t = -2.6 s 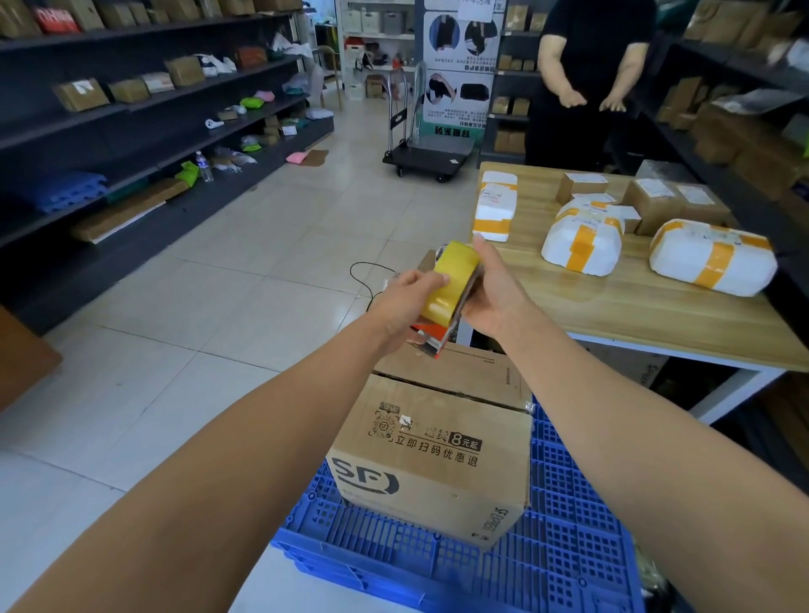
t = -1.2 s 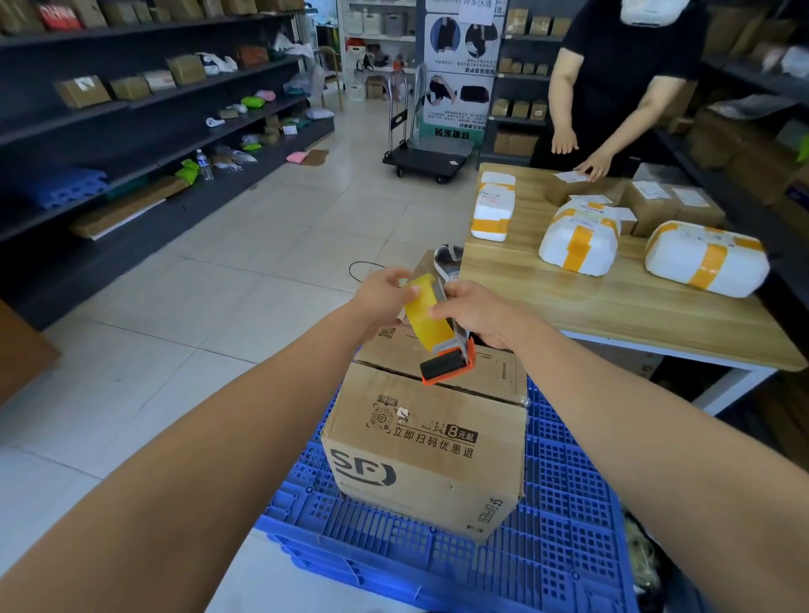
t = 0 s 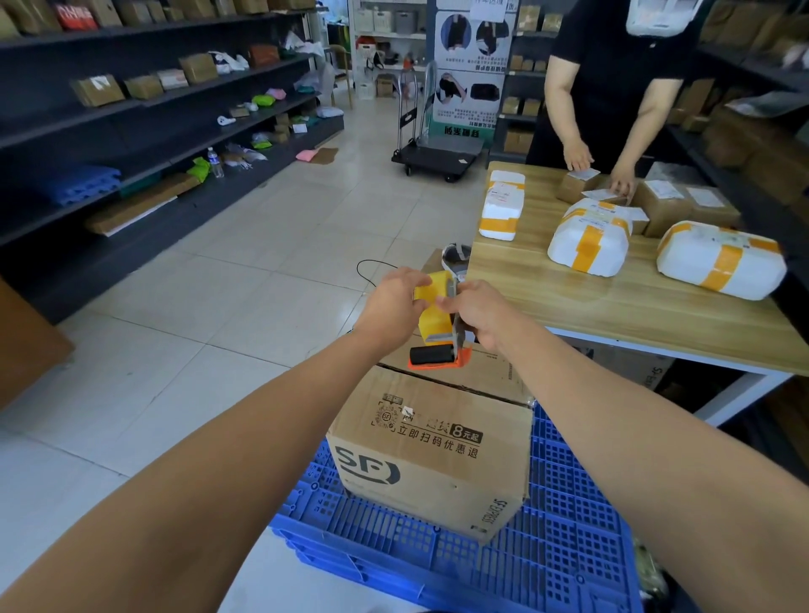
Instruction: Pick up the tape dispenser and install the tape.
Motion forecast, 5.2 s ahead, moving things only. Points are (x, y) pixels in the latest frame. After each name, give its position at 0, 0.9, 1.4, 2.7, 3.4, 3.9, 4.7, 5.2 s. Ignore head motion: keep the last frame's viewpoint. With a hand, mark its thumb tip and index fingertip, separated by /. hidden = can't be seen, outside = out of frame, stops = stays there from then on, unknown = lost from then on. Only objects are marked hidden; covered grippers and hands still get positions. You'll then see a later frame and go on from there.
orange tape dispenser with yellow tape roll: (440, 324) (434, 327) (431, 319) (413, 315) (410, 320) (418, 320) stops
left hand: (424, 297)/(428, 280) (415, 301)/(413, 260) (418, 292)/(413, 267) (398, 284)/(399, 282) (398, 288)/(400, 283) (397, 285)/(402, 279) (396, 288)/(404, 289) (396, 285)/(401, 280)
right hand: (429, 302)/(433, 307) (428, 307)/(439, 308) (427, 298)/(425, 300) (409, 301)/(412, 284) (406, 306)/(409, 287) (412, 304)/(413, 296) (415, 300)/(420, 295) (416, 302)/(424, 299)

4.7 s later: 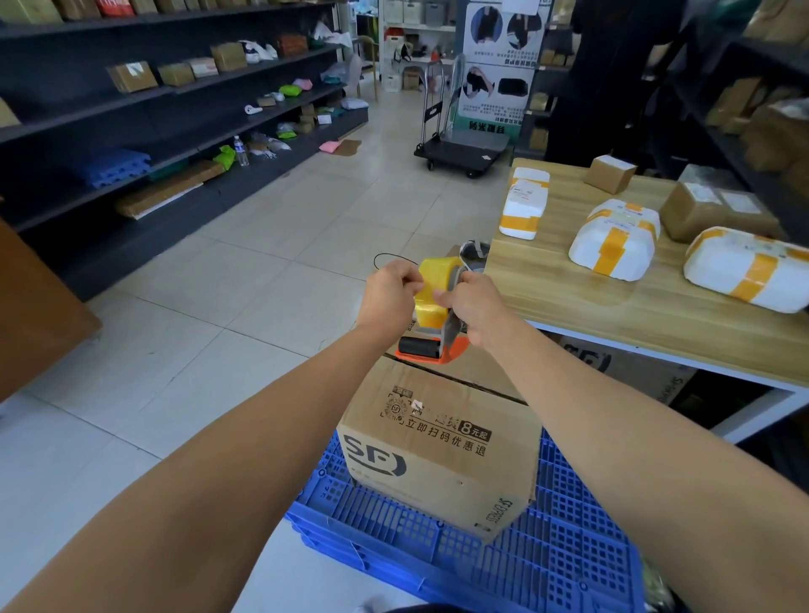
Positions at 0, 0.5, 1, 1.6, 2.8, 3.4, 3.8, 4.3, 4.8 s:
orange tape dispenser with yellow tape roll: (435, 313) (435, 315) (430, 315) (432, 308) (431, 326) (433, 330) (431, 347) (423, 372) (419, 383)
left hand: (411, 281)/(420, 283) (412, 278)/(418, 274) (403, 279)/(413, 281) (407, 273)/(414, 261) (410, 292)/(409, 282) (403, 289)/(403, 300) (410, 313)/(399, 315) (395, 317)/(391, 327) (388, 316)/(389, 333)
right hand: (431, 295)/(435, 290) (431, 296)/(440, 294) (427, 295)/(434, 294) (429, 288)/(435, 286) (422, 305)/(430, 305) (424, 311)/(436, 306) (417, 319)/(440, 320) (397, 319)/(408, 348) (420, 388)/(401, 372)

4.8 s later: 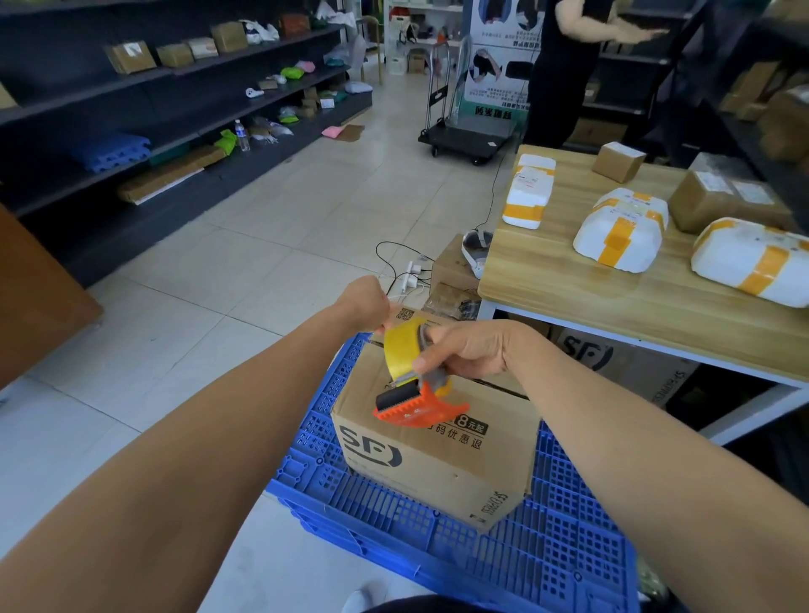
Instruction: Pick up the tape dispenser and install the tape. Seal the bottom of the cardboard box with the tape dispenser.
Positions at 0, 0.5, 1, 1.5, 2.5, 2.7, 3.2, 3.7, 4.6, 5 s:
orange tape dispenser with yellow tape roll: (415, 375) (429, 381) (443, 394) (446, 391) (474, 398) (467, 384) (531, 365) (523, 356) (443, 353) (441, 355)
left hand: (384, 306)/(385, 323) (387, 333)/(393, 316) (398, 320)/(392, 297) (394, 354)/(390, 355) (417, 346)/(398, 348) (411, 341)/(385, 330) (388, 303)/(360, 307) (344, 325)/(317, 331) (328, 330)/(293, 334) (344, 353)/(311, 353)
right hand: (413, 381)/(396, 364) (405, 370)/(411, 363) (409, 352)/(423, 366) (445, 397)/(408, 387) (480, 418)/(459, 409) (465, 404)/(454, 394) (517, 380)/(520, 378) (493, 352)/(513, 360) (409, 349)/(437, 356) (405, 352)/(432, 352)

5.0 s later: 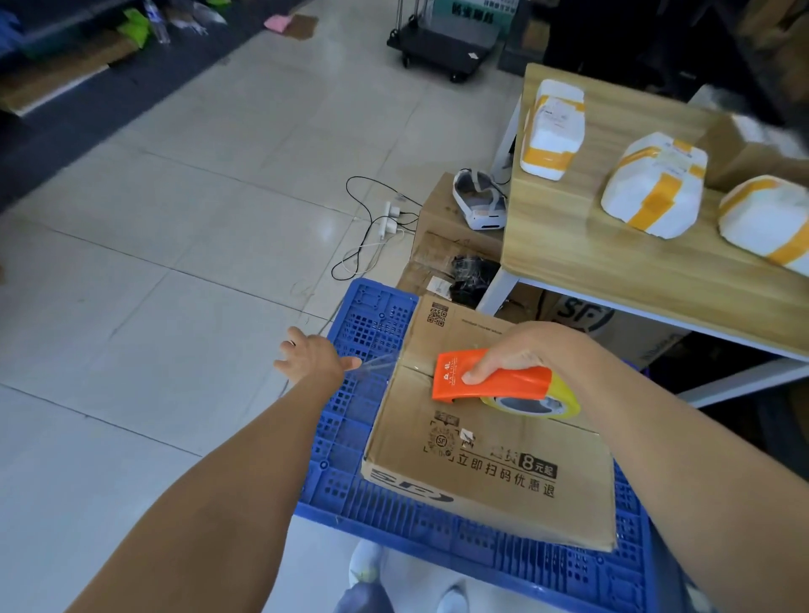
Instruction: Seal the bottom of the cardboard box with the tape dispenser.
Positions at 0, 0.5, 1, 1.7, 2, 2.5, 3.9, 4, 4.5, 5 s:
orange tape dispenser with yellow tape roll: (506, 383) (507, 383) (505, 384) (516, 392) (622, 419) (767, 453) (728, 475) (728, 475) (779, 493) (770, 514)
left hand: (356, 357)/(312, 356) (387, 385)/(344, 358) (390, 331)/(384, 366) (426, 351)/(404, 368) (426, 354)/(412, 376) (437, 355)/(417, 374) (623, 419)/(533, 377) (641, 424)/(544, 375) (660, 429)/(560, 374) (665, 439)/(562, 377)
right hand: (461, 382)/(487, 373) (463, 380)/(486, 375) (461, 381)/(486, 370) (467, 389)/(484, 373) (565, 412)/(580, 402) (711, 443)/(731, 455) (683, 467)/(683, 436) (684, 468)/(685, 440) (768, 502)/(719, 483) (728, 511)/(712, 470)

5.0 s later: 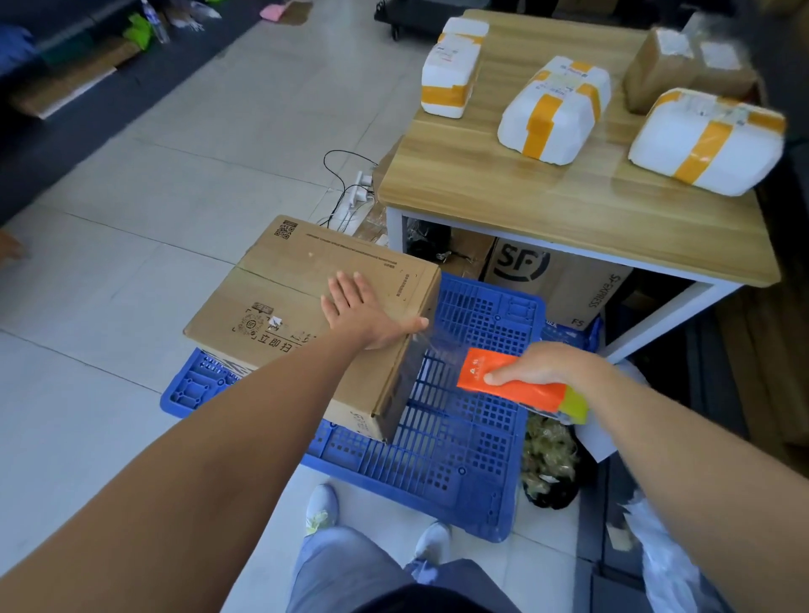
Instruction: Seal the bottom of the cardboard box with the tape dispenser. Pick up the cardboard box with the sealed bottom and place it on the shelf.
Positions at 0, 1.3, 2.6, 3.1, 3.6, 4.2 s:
orange tape dispenser with yellow tape roll: (522, 386) (468, 385) (441, 422) stops
brown SF Express cardboard box: (316, 321) (316, 321) (333, 324) (328, 324) (320, 326) (278, 301)
left hand: (430, 320)/(354, 272) (372, 298)/(358, 266) (277, 268)/(260, 268) (264, 255)/(263, 271) (251, 265)/(251, 278) (174, 192)/(189, 237)
right hand: (476, 381)/(513, 362) (455, 398)/(451, 396) (389, 302)/(413, 316) (385, 303)/(407, 316) (378, 304)/(399, 318) (380, 245)/(391, 296)

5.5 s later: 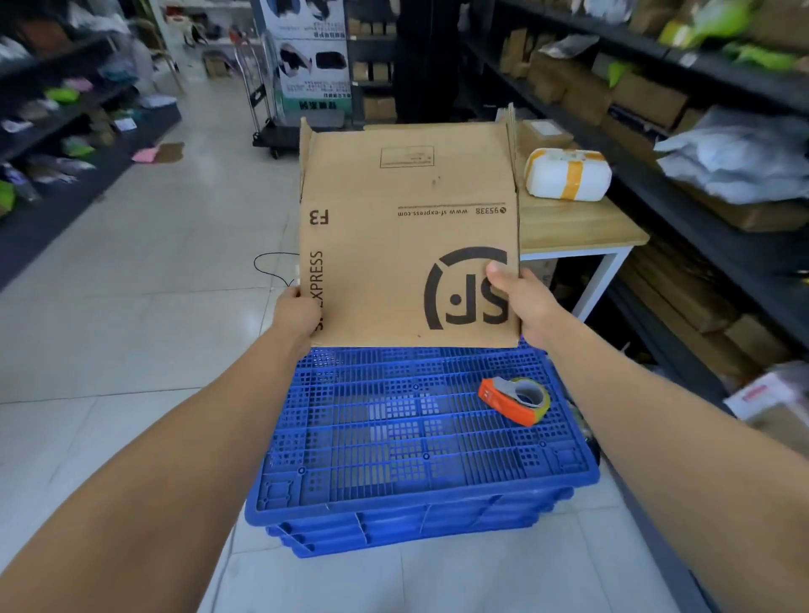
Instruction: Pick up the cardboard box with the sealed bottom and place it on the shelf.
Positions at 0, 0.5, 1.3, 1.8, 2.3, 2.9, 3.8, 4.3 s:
brown SF Express cardboard box: (408, 238) (514, 142) outside hidden hidden hidden hidden hidden
left hand: (312, 313)/(322, 291) (399, 139)/(400, 174) outside outside unknown
right hand: (485, 264)/(496, 269) (607, 202)/(623, 219) unknown

